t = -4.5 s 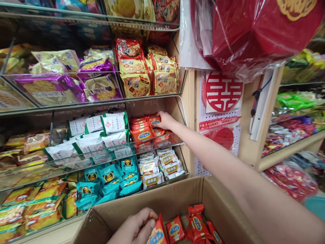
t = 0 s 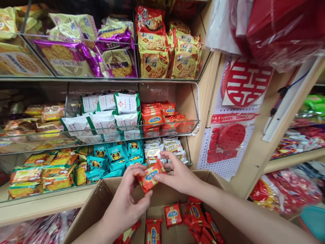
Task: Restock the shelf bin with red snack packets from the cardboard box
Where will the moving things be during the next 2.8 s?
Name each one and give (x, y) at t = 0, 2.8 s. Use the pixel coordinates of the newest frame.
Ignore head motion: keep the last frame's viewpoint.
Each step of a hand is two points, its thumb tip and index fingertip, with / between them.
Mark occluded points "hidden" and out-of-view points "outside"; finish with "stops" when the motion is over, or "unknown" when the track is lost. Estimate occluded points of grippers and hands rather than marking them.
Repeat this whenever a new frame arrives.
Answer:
red snack packet: (151, 176) (170, 112)
left hand: (149, 189)/(147, 177) outside
right hand: (156, 178)/(158, 156) outside

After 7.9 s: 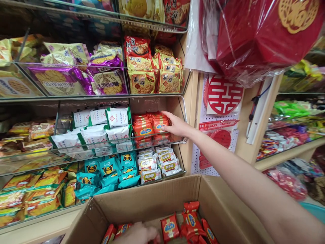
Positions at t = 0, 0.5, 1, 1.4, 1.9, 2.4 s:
red snack packet: hidden hidden hidden (148, 187) (144, 188) (148, 210)
right hand: (162, 126)/(162, 112) outside (148, 217)/(146, 209) (151, 193)/(150, 178) (152, 212)/(148, 192) (152, 214)/(139, 193)

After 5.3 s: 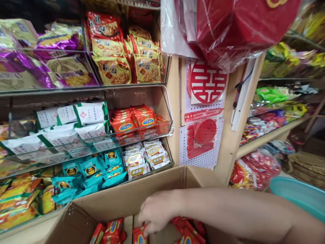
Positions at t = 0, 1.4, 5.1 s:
red snack packet: hidden (126, 187) (147, 121)
left hand: (147, 242)/(148, 241) (120, 195)/(114, 187) unknown
right hand: (146, 235)/(143, 225) (165, 235)/(159, 230) (131, 214)/(131, 209)

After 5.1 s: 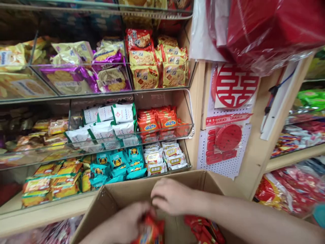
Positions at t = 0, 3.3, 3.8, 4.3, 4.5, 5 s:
red snack packet: hidden hidden hidden (158, 236) (158, 236) outside
right hand: (153, 207)/(153, 203) (162, 110)/(164, 109) (160, 107)/(162, 105) (169, 108)/(173, 110) (166, 174)/(168, 171) outside/(151, 231)

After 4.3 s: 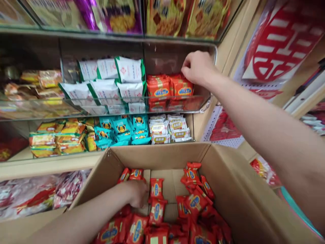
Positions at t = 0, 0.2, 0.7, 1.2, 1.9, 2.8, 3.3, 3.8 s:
red snack packet: (156, 188) (156, 188) (155, 195) (156, 189) (159, 159) (202, 69) hidden hidden
red snack packet: (157, 211) (157, 211) (152, 204) (146, 197) (138, 189) hidden hidden (153, 177)
left hand: (144, 212)/(151, 198) (147, 234)/(153, 215) unknown
right hand: (183, 70)/(187, 76) (175, 141)/(176, 140) (160, 216)/(150, 186) (161, 191)/(151, 180) (158, 151)/(158, 144) (213, 63)/(210, 66) (187, 72)/(186, 75) (190, 71)/(186, 77)

